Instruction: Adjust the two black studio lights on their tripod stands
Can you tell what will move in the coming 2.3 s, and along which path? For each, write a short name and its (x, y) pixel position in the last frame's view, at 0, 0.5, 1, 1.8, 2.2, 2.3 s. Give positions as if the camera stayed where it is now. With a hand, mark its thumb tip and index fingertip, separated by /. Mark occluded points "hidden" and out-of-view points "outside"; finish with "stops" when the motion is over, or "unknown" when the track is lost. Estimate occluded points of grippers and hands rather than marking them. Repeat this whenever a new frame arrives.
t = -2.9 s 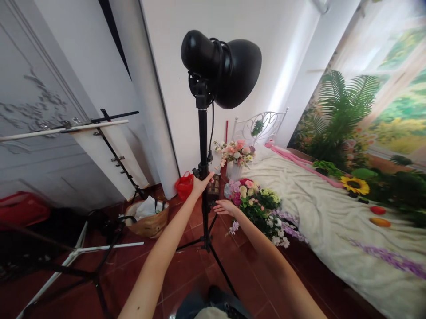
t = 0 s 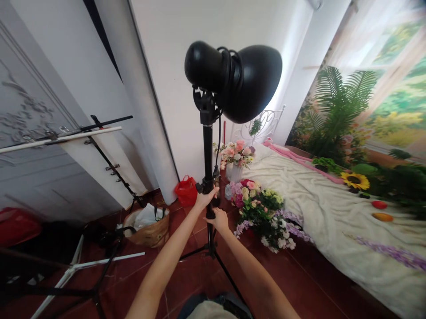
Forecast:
black dome-reflector studio light on tripod stand: (208, 161) (209, 185) stops
left hand: (219, 187)/(216, 192) (219, 204)/(214, 205) (216, 207)/(214, 208) stops
right hand: (206, 217)/(211, 213) (209, 218)/(211, 209) (210, 222)/(210, 211) (219, 209)/(219, 206) (216, 207)/(218, 212) (216, 207)/(218, 212)

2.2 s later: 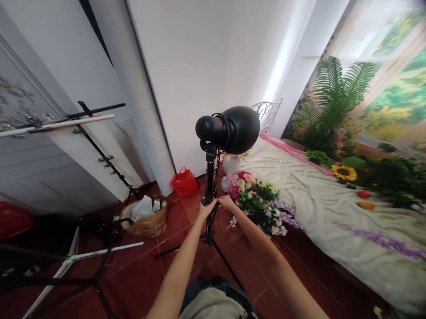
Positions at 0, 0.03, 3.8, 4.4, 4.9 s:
left hand: (217, 200)/(214, 201) (217, 200)/(214, 201) outside unknown

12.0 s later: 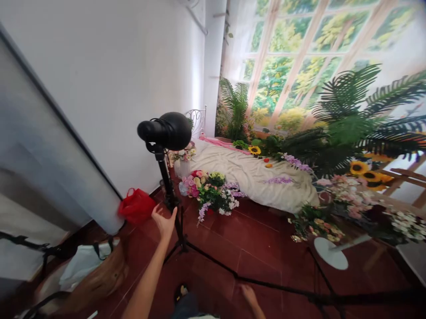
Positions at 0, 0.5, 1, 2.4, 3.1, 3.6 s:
black dome-reflector studio light on tripod stand: (166, 177) (170, 178) (167, 178) (167, 179) (166, 177) (166, 166)
left hand: (176, 209)/(161, 205) (171, 195)/(169, 191) stops

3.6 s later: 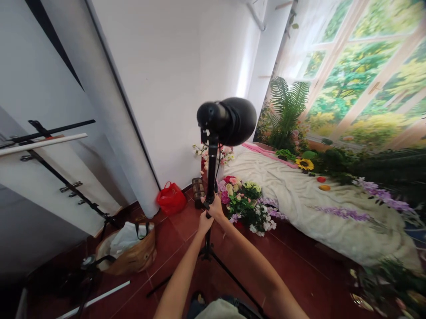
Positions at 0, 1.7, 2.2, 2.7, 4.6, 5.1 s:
black dome-reflector studio light on tripod stand: (212, 173) (210, 158) (208, 159) (208, 157) (210, 154) (211, 153)
right hand: (202, 198)/(206, 198) (215, 206)/(217, 205) (218, 213)/(214, 211) (216, 206)/(216, 204) (216, 207)/(219, 216) (218, 208)/(218, 207)

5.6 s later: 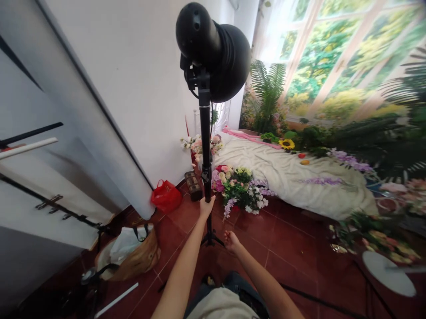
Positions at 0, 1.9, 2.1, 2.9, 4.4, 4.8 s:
left hand: (215, 197)/(213, 201) outside outside outside outside outside
right hand: (227, 230)/(225, 231) outside outside outside outside outside

